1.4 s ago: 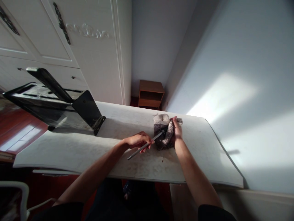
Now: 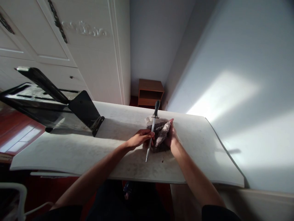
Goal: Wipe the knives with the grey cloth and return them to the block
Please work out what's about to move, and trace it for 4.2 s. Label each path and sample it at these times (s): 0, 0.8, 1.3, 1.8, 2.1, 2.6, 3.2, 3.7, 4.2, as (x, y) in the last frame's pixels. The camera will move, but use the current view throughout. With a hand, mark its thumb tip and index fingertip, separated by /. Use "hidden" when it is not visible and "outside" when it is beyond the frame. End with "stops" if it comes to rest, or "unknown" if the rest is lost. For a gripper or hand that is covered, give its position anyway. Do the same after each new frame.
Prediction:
black-handled honing steel: (153, 127) (155, 128) (157, 128) (152, 133) (155, 134) (153, 137) (151, 136) (143, 129) (142, 122)
grey cloth: (161, 134) (158, 135) (156, 138) (155, 143) (159, 140) (161, 140) (164, 138) (167, 137) (171, 136)
left hand: (155, 133)/(153, 139) (157, 133)/(151, 145) (141, 121)/(144, 126) (144, 124)/(136, 108) (141, 128)/(144, 113) (141, 128)/(149, 126) (139, 132)/(136, 128) (129, 114)/(124, 118) (123, 111)/(120, 109)
right hand: (170, 118)/(160, 120) (156, 123)/(154, 124) (155, 124)/(153, 125) (150, 137)/(148, 134) (154, 139)/(150, 137) (153, 140)/(151, 141) (158, 144)/(159, 144) (161, 140)/(160, 141) (167, 132)/(166, 127)

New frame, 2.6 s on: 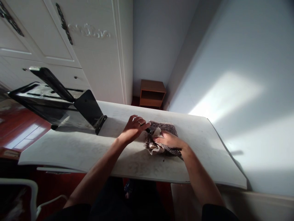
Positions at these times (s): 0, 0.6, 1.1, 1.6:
black-handled honing steel: (154, 136) (152, 135) (144, 128) (143, 121)
grey cloth: (162, 139) (165, 137) (168, 137) (172, 136)
left hand: (143, 127)/(150, 126) (141, 131)/(137, 127) (131, 113)/(126, 117) (125, 110)/(122, 108)
right hand: (154, 139)/(152, 140) (160, 143)/(160, 143) (162, 140)/(161, 140) (168, 132)/(167, 127)

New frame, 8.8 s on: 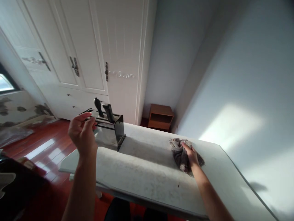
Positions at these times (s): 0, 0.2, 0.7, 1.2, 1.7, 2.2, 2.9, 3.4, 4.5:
grey cloth: (185, 156) (187, 159) (212, 181) (224, 189) (231, 186) (234, 190) (232, 186) stops
left hand: (94, 117)/(90, 115) (118, 127)/(116, 124) (189, 175)/(187, 170) (227, 198)/(224, 181) (235, 194)/(235, 179) (228, 179)/(229, 175) (155, 158)/(160, 165) (82, 134)/(83, 136) (84, 125)/(91, 129)
right hand: (183, 143)/(183, 143) (186, 146)/(187, 147) (218, 170)/(219, 171) (241, 176)/(233, 170) (221, 182)/(220, 169) (232, 183)/(228, 172) (205, 169)/(204, 160) (134, 143)/(135, 132) (116, 137)/(124, 119)

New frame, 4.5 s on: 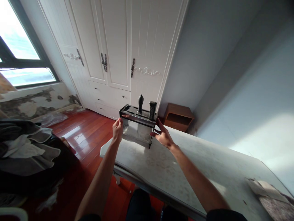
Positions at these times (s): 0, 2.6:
black-handled honing steel: (140, 107) outside
black knife block: (138, 126) (271, 157)
left hand: (122, 118)/(125, 122) (253, 152)/(245, 145)
right hand: (150, 133)/(157, 116) outside

